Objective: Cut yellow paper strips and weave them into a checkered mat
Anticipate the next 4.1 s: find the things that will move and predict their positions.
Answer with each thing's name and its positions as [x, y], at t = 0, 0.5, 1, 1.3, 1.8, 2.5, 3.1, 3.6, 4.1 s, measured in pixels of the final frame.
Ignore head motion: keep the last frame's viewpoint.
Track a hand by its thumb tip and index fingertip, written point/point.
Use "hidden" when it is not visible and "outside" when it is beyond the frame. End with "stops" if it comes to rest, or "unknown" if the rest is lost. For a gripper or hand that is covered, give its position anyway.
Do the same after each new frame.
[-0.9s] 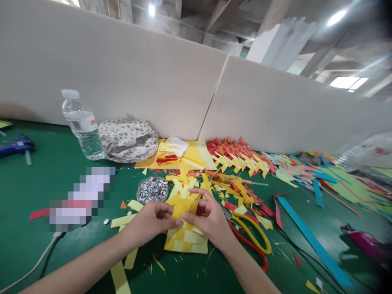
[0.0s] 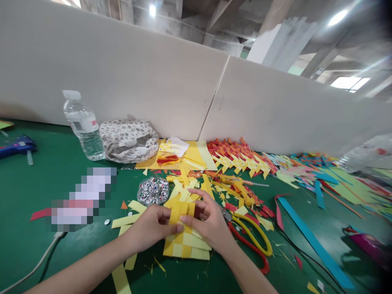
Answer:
yellow checkered woven paper mat: [183, 233] [181, 230] [181, 231] [179, 231] [176, 224] [177, 223] [175, 219] [174, 213] [175, 210]
right hand: [183, 217]/[190, 191] [184, 213]/[192, 190] [184, 212]/[191, 194] [182, 214]/[189, 194] [185, 213]/[191, 193] [183, 215]/[190, 193] [189, 206]/[197, 189] stops

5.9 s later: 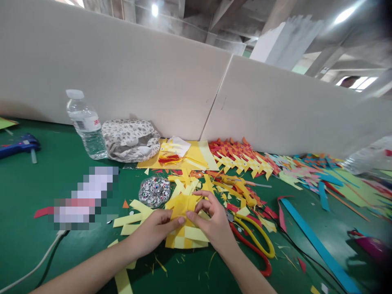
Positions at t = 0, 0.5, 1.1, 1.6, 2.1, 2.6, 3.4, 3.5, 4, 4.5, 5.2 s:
yellow checkered woven paper mat: [184, 225] [184, 225] [188, 223] [190, 230] [193, 239] [192, 234] [185, 222] [185, 223] [184, 223] [180, 218] [178, 222]
left hand: [185, 217]/[176, 232] [185, 218]/[174, 231] [187, 217]/[181, 226] [184, 219]/[180, 223] [187, 225]/[182, 235] [187, 225]/[181, 230] [183, 216]/[178, 215] [183, 215]/[180, 215] [185, 217]/[189, 211] [182, 212]/[186, 211] [182, 210]/[182, 210]

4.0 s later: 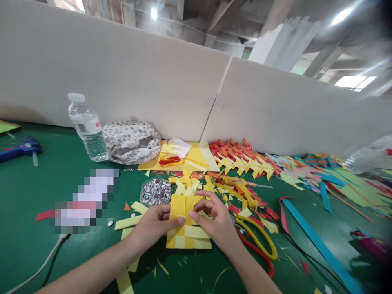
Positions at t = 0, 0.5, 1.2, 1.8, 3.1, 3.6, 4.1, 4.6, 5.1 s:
yellow checkered woven paper mat: [185, 225] [181, 220] [180, 224] [179, 217] [176, 212] [174, 207] [183, 222] [182, 224] [184, 218]
left hand: [186, 219]/[190, 213] [183, 214]/[187, 213] [183, 212]/[183, 212] [181, 211]/[183, 210] [179, 205]/[178, 204] [174, 199]/[174, 198] [184, 212]/[185, 210] [186, 216]/[186, 212] unknown
right hand: [192, 211]/[196, 194] [189, 212]/[194, 194] [187, 216]/[192, 195] [192, 211]/[199, 190] [195, 209]/[202, 188] [193, 203]/[197, 192] [185, 214]/[179, 207] [189, 215]/[190, 228] [192, 212]/[190, 220]

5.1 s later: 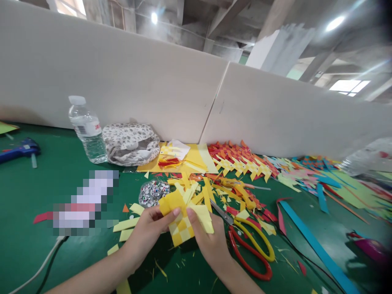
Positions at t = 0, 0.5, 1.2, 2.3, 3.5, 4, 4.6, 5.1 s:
yellow checkered woven paper mat: [182, 220] [186, 220] [187, 223] [186, 243] [183, 237] [184, 240] [186, 244] [188, 244]
right hand: [190, 214]/[189, 222] [192, 206]/[190, 202] [192, 216]/[188, 217] [197, 235]/[197, 234] [184, 226]/[179, 221] [191, 232]/[188, 225] [205, 266]/[193, 271] [229, 190]/[229, 189]

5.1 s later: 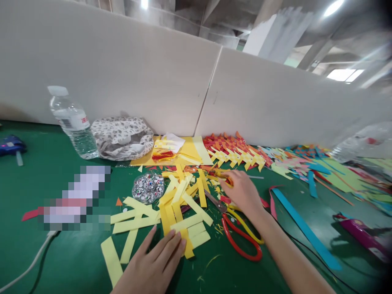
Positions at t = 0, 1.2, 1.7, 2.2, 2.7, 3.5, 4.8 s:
yellow hot glue gun: [223, 176] [229, 176] [229, 170] [204, 193] [205, 194] [208, 192] [220, 182]
left hand: [179, 279]/[188, 244] outside/[188, 243] outside/[189, 245] outside/[189, 243] outside/[189, 245] [183, 293]/[191, 245] [177, 289]/[197, 249]
right hand: [223, 179]/[223, 178] [229, 181]/[236, 178] [230, 179]/[239, 168] [213, 203]/[214, 191] [212, 202]/[213, 194] [211, 204]/[218, 191] [222, 189]/[233, 182]

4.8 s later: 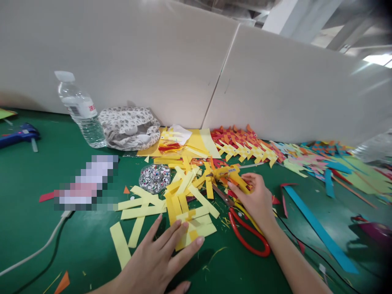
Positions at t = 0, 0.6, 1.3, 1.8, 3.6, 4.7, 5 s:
yellow hot glue gun: [230, 176] [236, 188] [235, 188] [235, 188] [235, 188] [235, 184] [237, 184]
left hand: [183, 276]/[205, 240] [183, 278]/[205, 242] [190, 283]/[194, 238] [187, 283]/[193, 239] [185, 271]/[194, 237] [187, 283]/[193, 236] [188, 282]/[195, 236]
right hand: [232, 183]/[244, 176] [242, 192]/[247, 183] [205, 236]/[189, 225] [199, 237]/[184, 221] unknown

